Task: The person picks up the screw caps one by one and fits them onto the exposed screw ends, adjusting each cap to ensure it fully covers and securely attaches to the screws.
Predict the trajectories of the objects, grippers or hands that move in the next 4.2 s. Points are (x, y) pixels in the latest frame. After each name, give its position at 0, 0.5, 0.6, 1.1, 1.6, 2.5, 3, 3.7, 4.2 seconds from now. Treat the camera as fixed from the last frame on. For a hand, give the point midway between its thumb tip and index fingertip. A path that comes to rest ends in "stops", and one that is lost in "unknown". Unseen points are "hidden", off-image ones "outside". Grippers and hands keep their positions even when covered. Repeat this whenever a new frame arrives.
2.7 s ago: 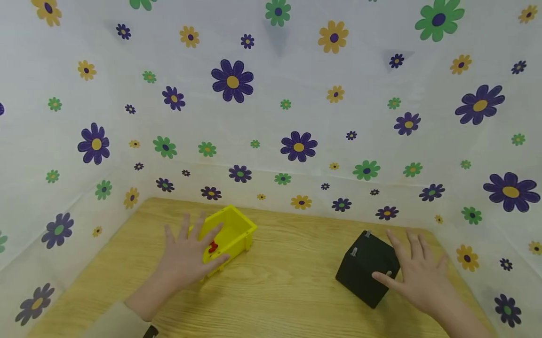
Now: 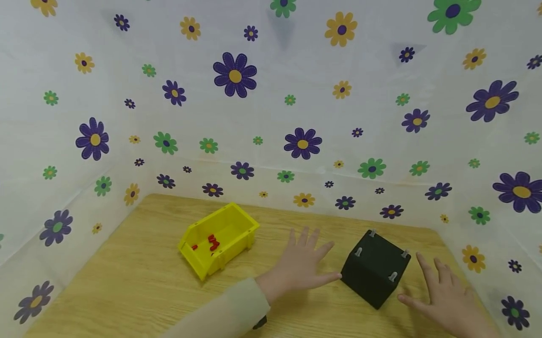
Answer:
black box with four screws: (374, 269) (374, 269) (374, 269) (374, 269) (375, 268) (371, 265) (367, 264) (364, 264) (358, 261)
left hand: (324, 252) (338, 251) (340, 252) (343, 253) (343, 252) (337, 245) (334, 241) (331, 239) (325, 233)
right hand: (391, 265) (387, 261) (387, 262) (384, 262) (384, 262) (376, 263) (373, 263) (370, 263) (365, 264)

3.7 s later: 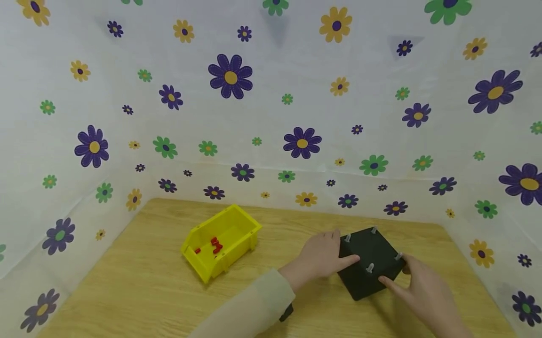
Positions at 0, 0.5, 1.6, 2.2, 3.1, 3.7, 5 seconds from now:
black box with four screws: (368, 263) (361, 260) stops
left hand: (334, 239) (327, 232) (324, 230) (324, 231) (301, 223) (281, 220) (244, 214)
right hand: (374, 262) (370, 263) (366, 262) (369, 251) (358, 230) (343, 222) unknown

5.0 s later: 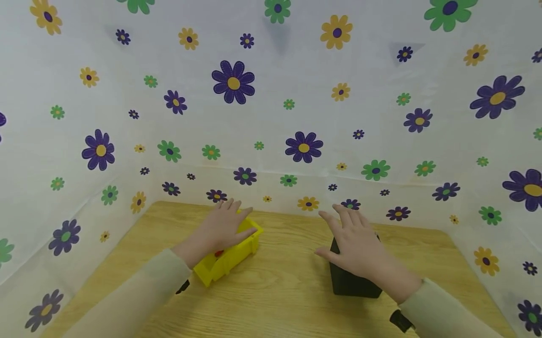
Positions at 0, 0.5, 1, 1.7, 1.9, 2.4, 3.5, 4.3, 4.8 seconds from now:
left hand: (246, 217) (236, 215) (226, 217) (218, 218) (216, 219) (213, 220) (213, 225) (210, 230) (210, 233)

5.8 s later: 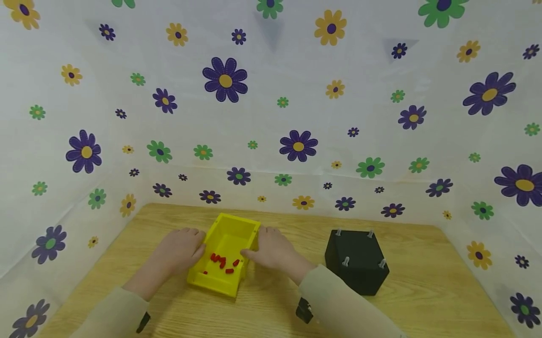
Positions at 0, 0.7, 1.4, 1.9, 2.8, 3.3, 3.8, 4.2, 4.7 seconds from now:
yellow plastic bin of red screw caps: (225, 254) (228, 255) (229, 256) (231, 256) (240, 258) stops
left hand: (201, 238) (204, 240) (204, 240) (207, 240) (214, 242) stops
right hand: (245, 236) (246, 233) (248, 232) (250, 233) (256, 234) (257, 234) (257, 234) (257, 233) (258, 230)

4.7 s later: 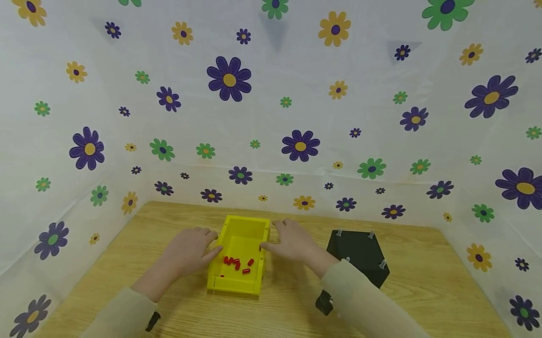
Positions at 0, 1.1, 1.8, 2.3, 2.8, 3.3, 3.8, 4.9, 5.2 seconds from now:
right hand: (259, 229) (280, 215) (308, 211) (327, 211) (344, 215) (353, 224) (355, 233) (358, 235) (357, 237)

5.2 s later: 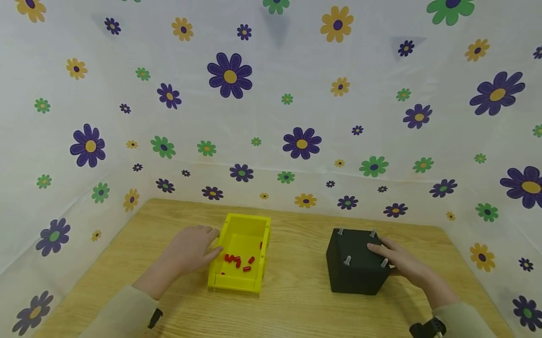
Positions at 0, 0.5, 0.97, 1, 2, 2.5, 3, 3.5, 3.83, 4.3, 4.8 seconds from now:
left hand: (216, 237) (214, 237) (214, 237) (214, 237) (216, 232) (221, 232) (228, 237) (234, 240) (238, 242) (241, 245) (246, 247)

